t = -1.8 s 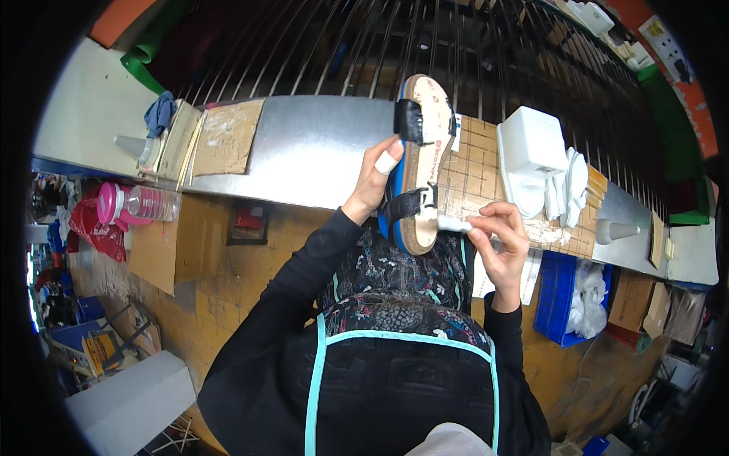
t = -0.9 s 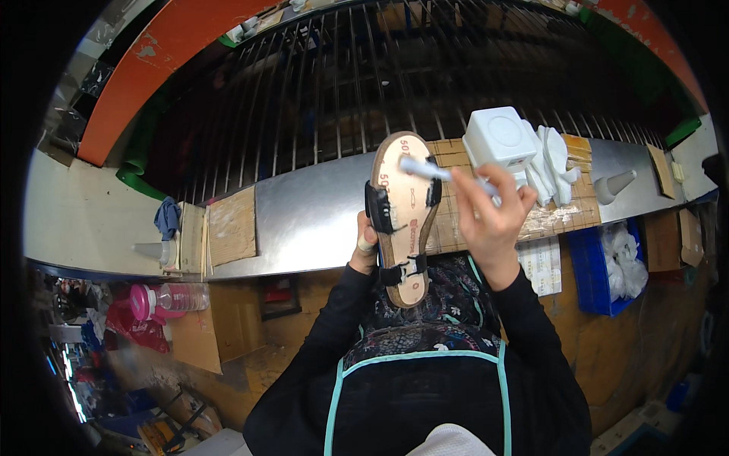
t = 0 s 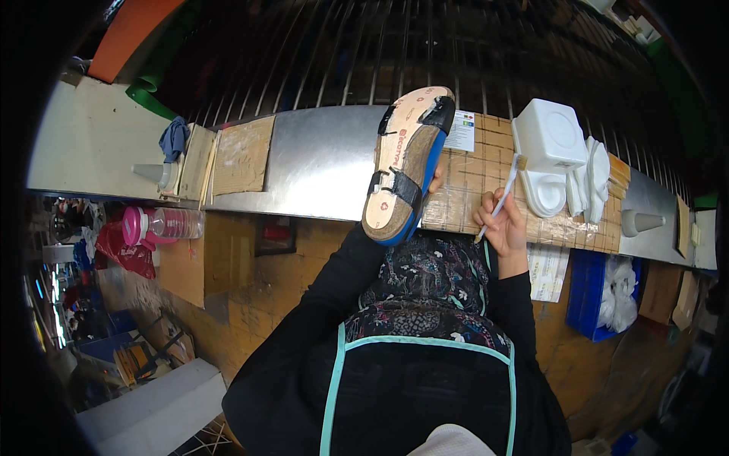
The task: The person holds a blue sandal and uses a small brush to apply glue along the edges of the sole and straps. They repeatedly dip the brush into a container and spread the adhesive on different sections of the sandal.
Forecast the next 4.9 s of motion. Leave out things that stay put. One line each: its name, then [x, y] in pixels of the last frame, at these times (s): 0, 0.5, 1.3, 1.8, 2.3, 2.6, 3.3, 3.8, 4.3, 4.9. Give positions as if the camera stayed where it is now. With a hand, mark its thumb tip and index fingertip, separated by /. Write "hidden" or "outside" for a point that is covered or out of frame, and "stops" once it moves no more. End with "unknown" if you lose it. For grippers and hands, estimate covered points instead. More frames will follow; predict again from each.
sandal on a blue last: [408, 165] [395, 168] [398, 181] [398, 10] [452, 248] [439, 222] [432, 210] [428, 204] stops
small white glue brush: [500, 202] [501, 202] [501, 201] [507, 200] [520, 183] [511, 177] [518, 181] [520, 183] [518, 197] [518, 196]
left hand: [375, 143]/[433, 145] [403, 155]/[433, 156] [401, 163]/[439, 166] [397, 162]/[359, 64] [441, 175]/[428, 164] [447, 187]/[440, 172] unknown
right hand: [510, 194]/[496, 193] [512, 195]/[496, 193] [512, 194]/[496, 191] [515, 197]/[503, 192] [517, 192]/[523, 175] [510, 188]/[516, 170] [516, 190]/[523, 174] [518, 191]/[523, 175] [516, 201]/[522, 186] [516, 201]/[520, 187]

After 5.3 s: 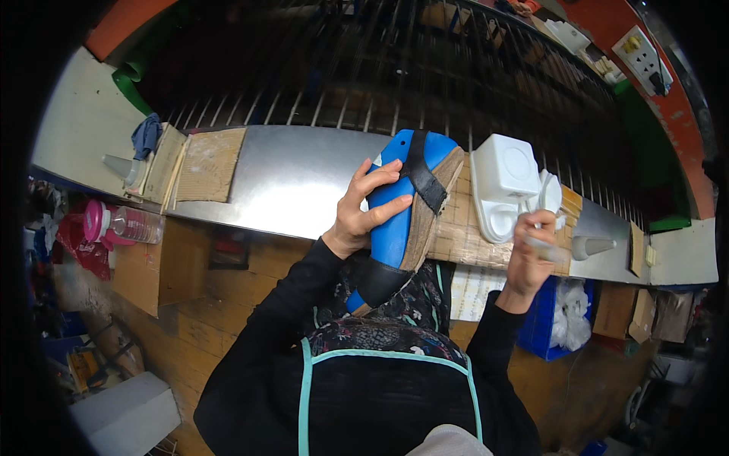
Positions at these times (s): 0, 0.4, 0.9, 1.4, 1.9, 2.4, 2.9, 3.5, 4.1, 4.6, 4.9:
sandal on a blue last: [404, 219] [303, 127] [282, 76] [271, 76] [290, 46] stops
small white glue brush: [542, 245] [467, 222] [467, 215] [466, 214] [460, 216] [454, 217] [453, 213] [452, 214] [453, 216] [447, 213] [444, 212]
left hand: [408, 214]/[409, 198] [290, 154]/[287, 130] [272, 87]/[289, 85] [247, 99]/[253, 92] [335, 84]/[328, 76] [314, 314]/[307, 292] [196, 392]/[174, 429] [184, 385]/[128, 411] [195, 393]/[90, 387] [302, 360]/[287, 339] [289, 359]/[275, 338]
right hand: [524, 248]/[527, 233] [475, 238]/[470, 228] [469, 235]/[459, 227] [462, 234]/[453, 225] [456, 226]/[447, 223] [451, 220]/[442, 222] [451, 224]/[442, 225] [452, 224]/[442, 223] [451, 224]/[442, 224] [456, 223]/[447, 225] [458, 220]/[450, 223]

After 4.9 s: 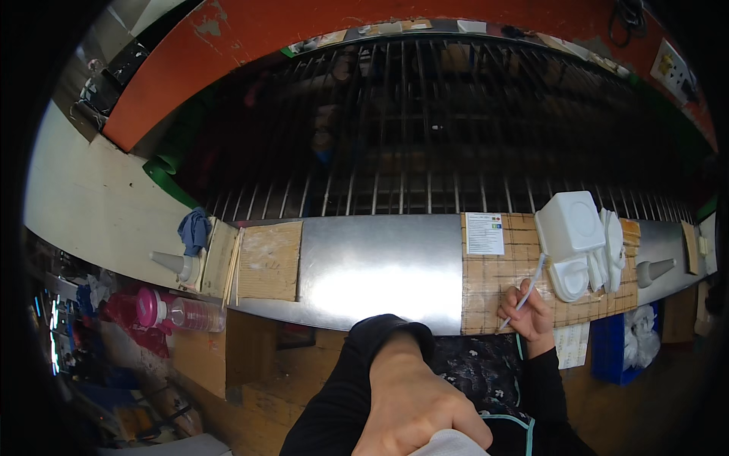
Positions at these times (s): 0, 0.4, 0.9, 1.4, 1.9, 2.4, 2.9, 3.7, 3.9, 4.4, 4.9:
small white glue brush: [524, 296] [523, 297] [522, 298] [526, 297] [602, 305] [594, 300] stops
gray plastic cone: [653, 271] [653, 271] [653, 271] [653, 271] [653, 271] [653, 271] [649, 270] [589, 269] stops
right hand: [531, 288]/[524, 292] [531, 287]/[521, 290] [531, 287]/[521, 289] [531, 293]/[522, 293] [594, 306]/[597, 303] [581, 299]/[583, 289] [657, 257]/[670, 254] [580, 264]/[633, 226] [590, 284]/[639, 261] [515, 384]/[541, 374] [511, 374]/[527, 367]

